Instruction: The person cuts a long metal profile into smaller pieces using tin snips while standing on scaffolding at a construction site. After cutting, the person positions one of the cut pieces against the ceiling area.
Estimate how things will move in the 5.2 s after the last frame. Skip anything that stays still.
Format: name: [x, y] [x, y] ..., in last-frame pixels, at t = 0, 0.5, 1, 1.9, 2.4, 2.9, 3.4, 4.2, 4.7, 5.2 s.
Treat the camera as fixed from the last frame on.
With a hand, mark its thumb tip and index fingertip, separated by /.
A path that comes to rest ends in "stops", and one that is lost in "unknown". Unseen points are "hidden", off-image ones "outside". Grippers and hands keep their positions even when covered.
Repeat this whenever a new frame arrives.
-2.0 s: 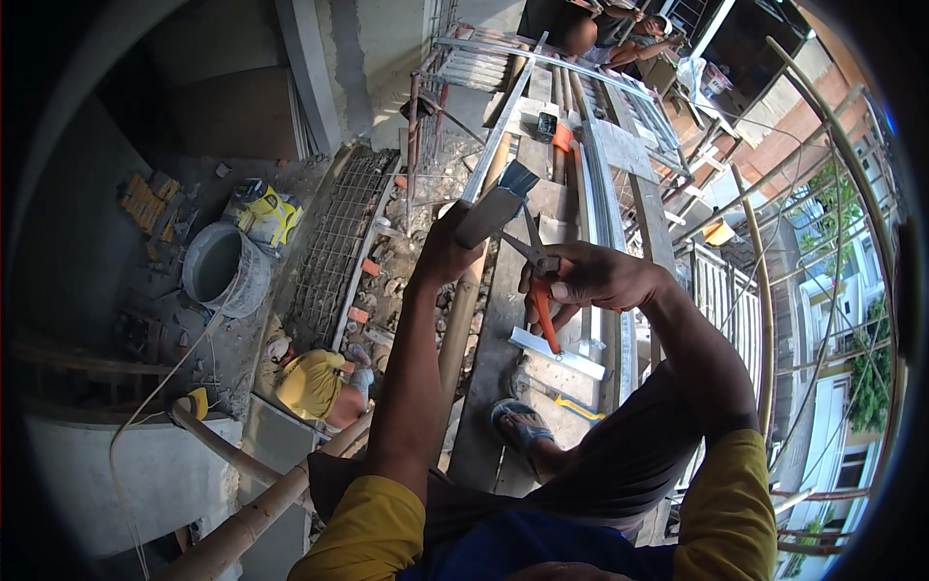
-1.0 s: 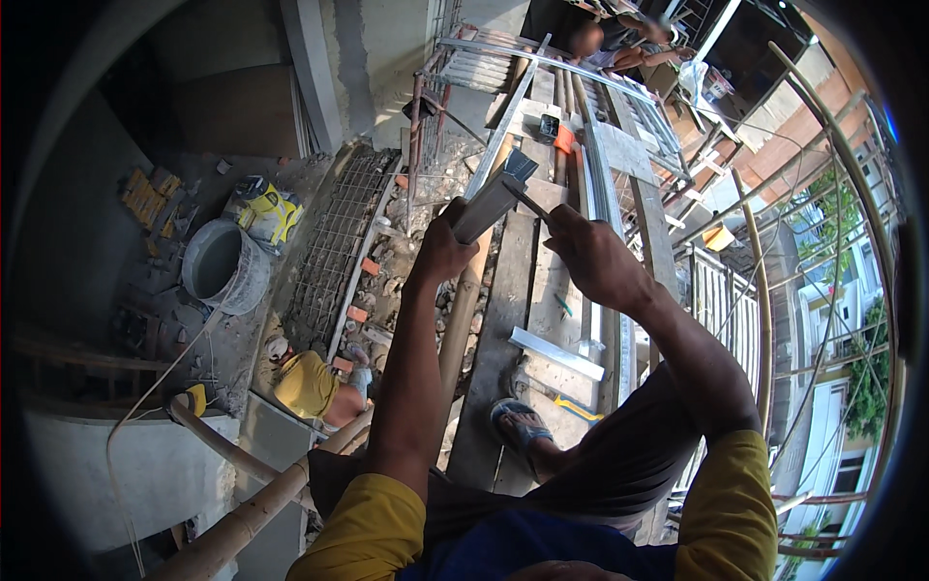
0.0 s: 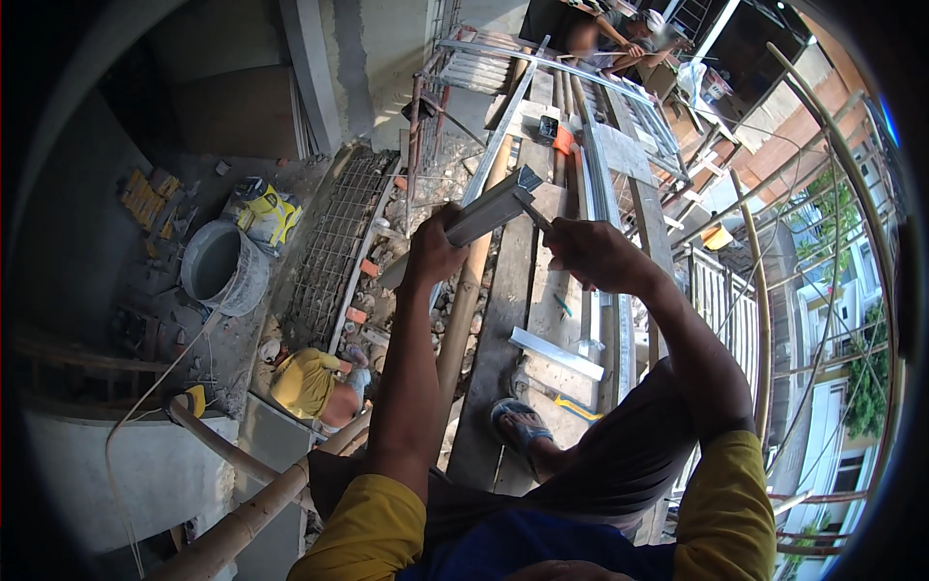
short gray metal channel profile: [460, 228] [457, 232] [414, 210] [419, 240] [422, 231] [417, 226] [329, 308] [376, 445] outside outside
orange-handled tin snips: [544, 225] [548, 240] [556, 241] [615, 189] [574, 207] [516, 159] [351, 240] [355, 477] [438, 410] hidden
left hand: [463, 239]/[461, 216] [456, 242]/[456, 220] [439, 212]/[424, 208] [326, 211]/[358, 211] [336, 218]/[361, 216] [347, 251]/[375, 238] [293, 329]/[311, 314] [345, 442]/[367, 421] outside outside
right hand: [555, 258]/[557, 250] [562, 280]/[565, 262] [570, 259]/[554, 241] [634, 186]/[601, 164] [557, 231]/[554, 200] [483, 191]/[492, 161] [347, 275]/[336, 230] [350, 514]/[339, 455] [444, 431]/[455, 416] [413, 533]/[414, 519]

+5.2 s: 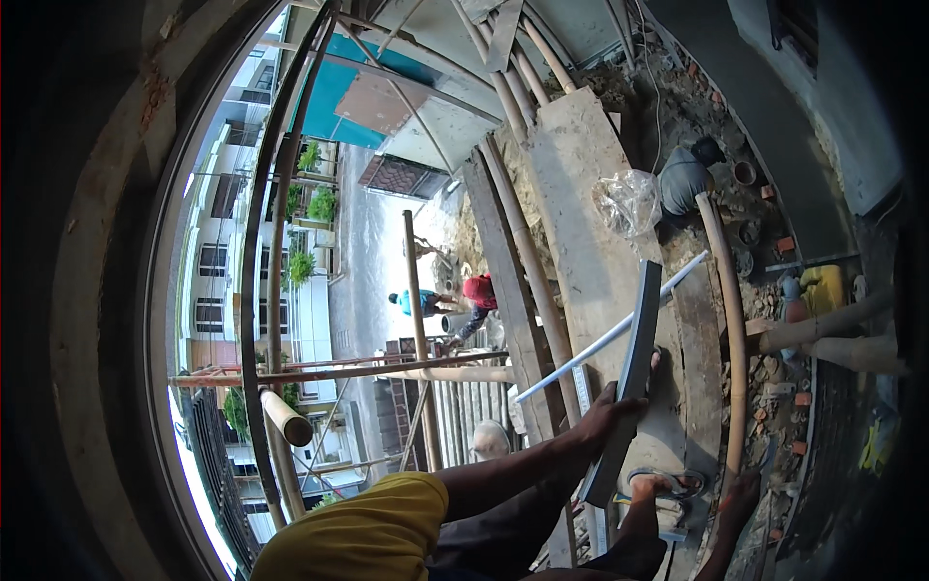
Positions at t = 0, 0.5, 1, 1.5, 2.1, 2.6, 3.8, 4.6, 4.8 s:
short gray metal channel profile: [627, 385] [523, 315] [499, 394] [472, 281] [429, 231] [423, 126] [404, 51] outside outside
orange-handled tin snips: hidden hidden hidden hidden hidden [569, 106] hidden hidden outside
left hand: [641, 402]/[635, 398] [530, 338]/[518, 330] [497, 411]/[488, 391] [469, 312]/[459, 308] [426, 240]/[417, 249] [421, 129]/[413, 142] [400, 49]/[396, 57] outside outside
right hand: [742, 477]/[742, 481] [696, 394]/[701, 388] [696, 351]/[705, 347] [680, 390]/[688, 393] [629, 264]/[637, 262] [551, 117]/[564, 114] [498, 9]/[505, 6] outside outside

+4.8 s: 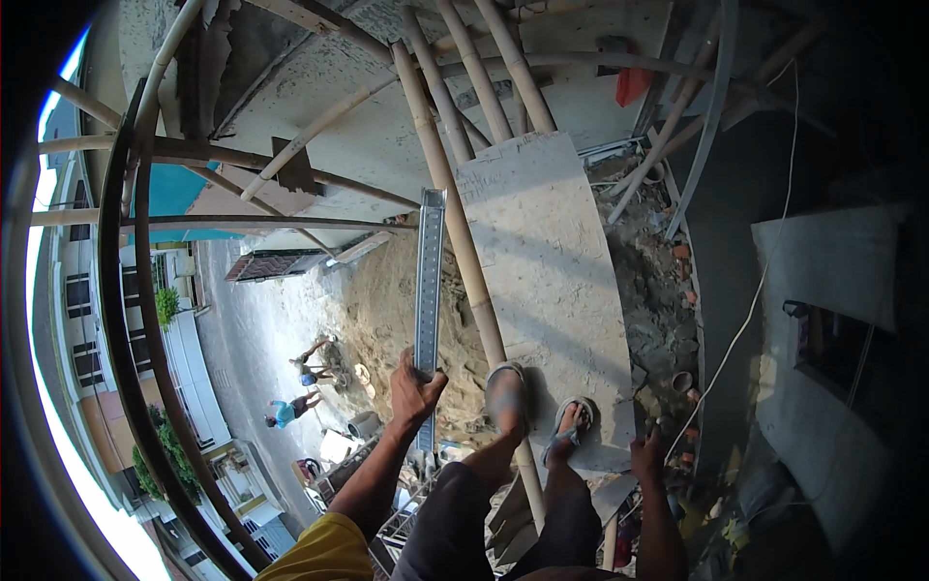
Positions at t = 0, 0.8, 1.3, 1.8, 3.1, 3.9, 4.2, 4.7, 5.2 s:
short gray metal channel profile: [427, 327] [390, 186] [243, 224] [145, 161] hidden hidden hidden hidden hidden
orange-handled tin snips: [652, 434] [574, 259] [520, 228] [325, 140] hidden hidden hidden hidden hidden
left hand: [440, 374]/[422, 355] [395, 248]/[367, 224] [286, 283]/[253, 277] [156, 147]/[162, 154] unknown
right hand: [633, 442]/[652, 422] [568, 268]/[574, 249] [566, 249]/[577, 239] [307, 229]/[314, 138] unknown

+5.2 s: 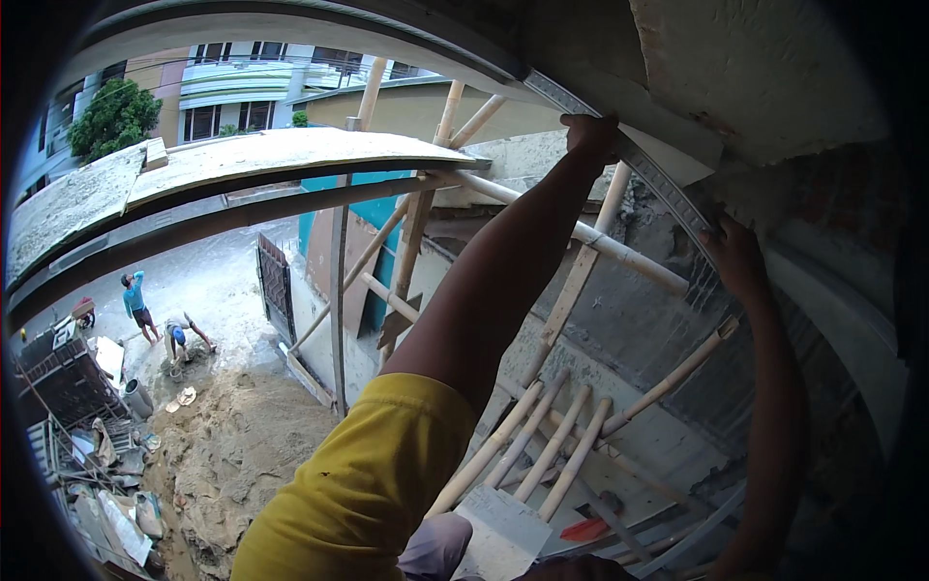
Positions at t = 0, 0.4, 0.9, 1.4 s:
short gray metal channel profile: [629, 151] [547, 388] [435, 509] [424, 490]
orange-handled tin snips: hidden [562, 500] outside outside
left hand: [614, 117]/[575, 124] [572, 344]/[553, 337] [455, 490]/[446, 487] [442, 468]/[423, 462]
right hand: [697, 237]/[704, 230] [541, 500]/[552, 489] outside/[458, 579] outside

